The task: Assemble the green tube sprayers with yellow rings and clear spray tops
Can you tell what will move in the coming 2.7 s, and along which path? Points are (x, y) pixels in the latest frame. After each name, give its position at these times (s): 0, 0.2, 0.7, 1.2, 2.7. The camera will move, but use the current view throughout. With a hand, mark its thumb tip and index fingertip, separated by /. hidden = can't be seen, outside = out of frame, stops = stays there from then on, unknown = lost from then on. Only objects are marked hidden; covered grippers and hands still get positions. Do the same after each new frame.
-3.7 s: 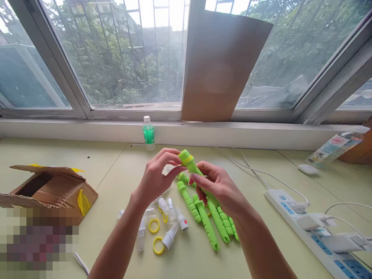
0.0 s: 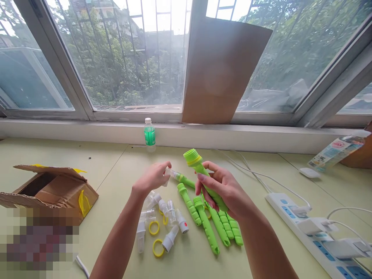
green tube with yellow ring: (205, 179) (203, 179) (201, 181) (195, 184) (197, 180)
white spray nozzle: (167, 175) (165, 163) (164, 151) (167, 153) (172, 153)
left hand: (169, 175)/(172, 171) (168, 161)/(170, 156) (164, 151)/(159, 143) (166, 153)/(160, 143) (178, 159)/(166, 143)
right hand: (196, 174)/(195, 174) (195, 176)/(194, 176) (195, 177)/(192, 178) (189, 183)/(186, 186) (190, 181)/(187, 174)

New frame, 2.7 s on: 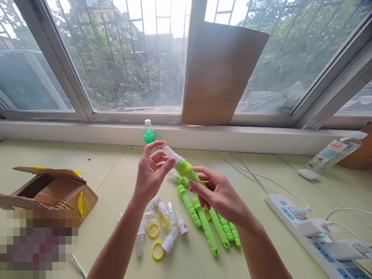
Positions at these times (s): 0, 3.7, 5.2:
green tube with yellow ring: (196, 181) (204, 181) (201, 182)
white spray nozzle: (171, 154) (182, 148) (177, 151)
right hand: (190, 182)/(186, 175) (204, 173)/(200, 185) (200, 174)/(196, 185)

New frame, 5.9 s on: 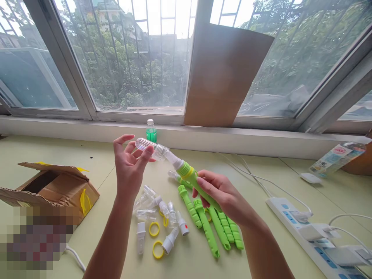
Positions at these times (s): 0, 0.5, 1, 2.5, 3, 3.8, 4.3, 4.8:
green tube with yellow ring: (199, 184) (199, 190) (198, 187) (197, 185) (199, 183) (195, 183) (192, 186) (192, 181)
white spray nozzle: (173, 159) (175, 168) (173, 170) (171, 170) (172, 169) hidden hidden hidden
clear ribbed cap: (152, 149) (171, 165) (169, 168) (167, 169) (168, 168) (167, 176) (170, 179) (167, 177)
left hand: (154, 148)/(135, 138) (176, 166)/(173, 154) (176, 165)/(168, 161) (173, 162)/(168, 158) (174, 163)/(166, 156) (172, 158)/(170, 160) (174, 160)/(169, 162) (171, 156)/(168, 167)
right hand: (197, 179)/(195, 189) (195, 182)/(194, 195) (190, 192)/(192, 184) (191, 191)/(192, 180) (195, 187)/(192, 181) (194, 189)/(189, 180) (192, 191)/(185, 186) (193, 183)/(186, 177)

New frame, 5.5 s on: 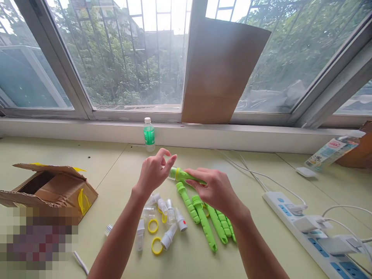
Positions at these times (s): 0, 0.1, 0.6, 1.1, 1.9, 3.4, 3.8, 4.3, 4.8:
green tube with yellow ring: (192, 177) (192, 177) (186, 177) (193, 177) (188, 178) (187, 176) (189, 204) (192, 177) (193, 180)
clear ribbed cap: (171, 173) (170, 173) (165, 171) (172, 171) (165, 170) (170, 172) (175, 185) (174, 180) (172, 177)
left hand: (174, 158)/(171, 161) (174, 157)/(172, 166) (165, 152)/(163, 160) (174, 160)/(172, 161) (166, 160)/(163, 165) (166, 154)/(165, 163) (184, 176)/(176, 176) (180, 184)/(173, 180) (174, 181)/(176, 178)
right hand: (190, 180)/(184, 174) (190, 178)/(183, 173) (185, 180)/(179, 173) (189, 179)/(184, 175) (182, 181)/(175, 175) (186, 173)/(186, 177) (181, 203)/(188, 206) (190, 167)/(191, 173) (189, 178)/(193, 179)

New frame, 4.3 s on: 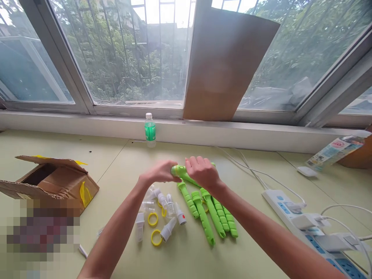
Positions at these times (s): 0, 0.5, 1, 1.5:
clear ribbed cap: (174, 176) (173, 173) (172, 171) (174, 167)
left hand: (180, 179)/(173, 175) (174, 177)/(177, 174) (170, 179)/(175, 170) (177, 171)/(178, 162)
right hand: (190, 163)/(191, 169) (189, 175)/(193, 176) (185, 178)/(191, 176) (187, 172)/(191, 169)

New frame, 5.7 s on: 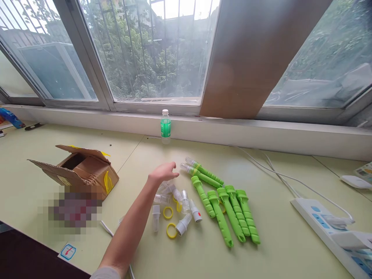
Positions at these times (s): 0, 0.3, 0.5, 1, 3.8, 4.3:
left hand: (178, 174)/(176, 170) (177, 174)/(175, 169) (175, 176)/(172, 168) (169, 180)/(170, 169) (173, 180)/(169, 170) (173, 180)/(169, 171)

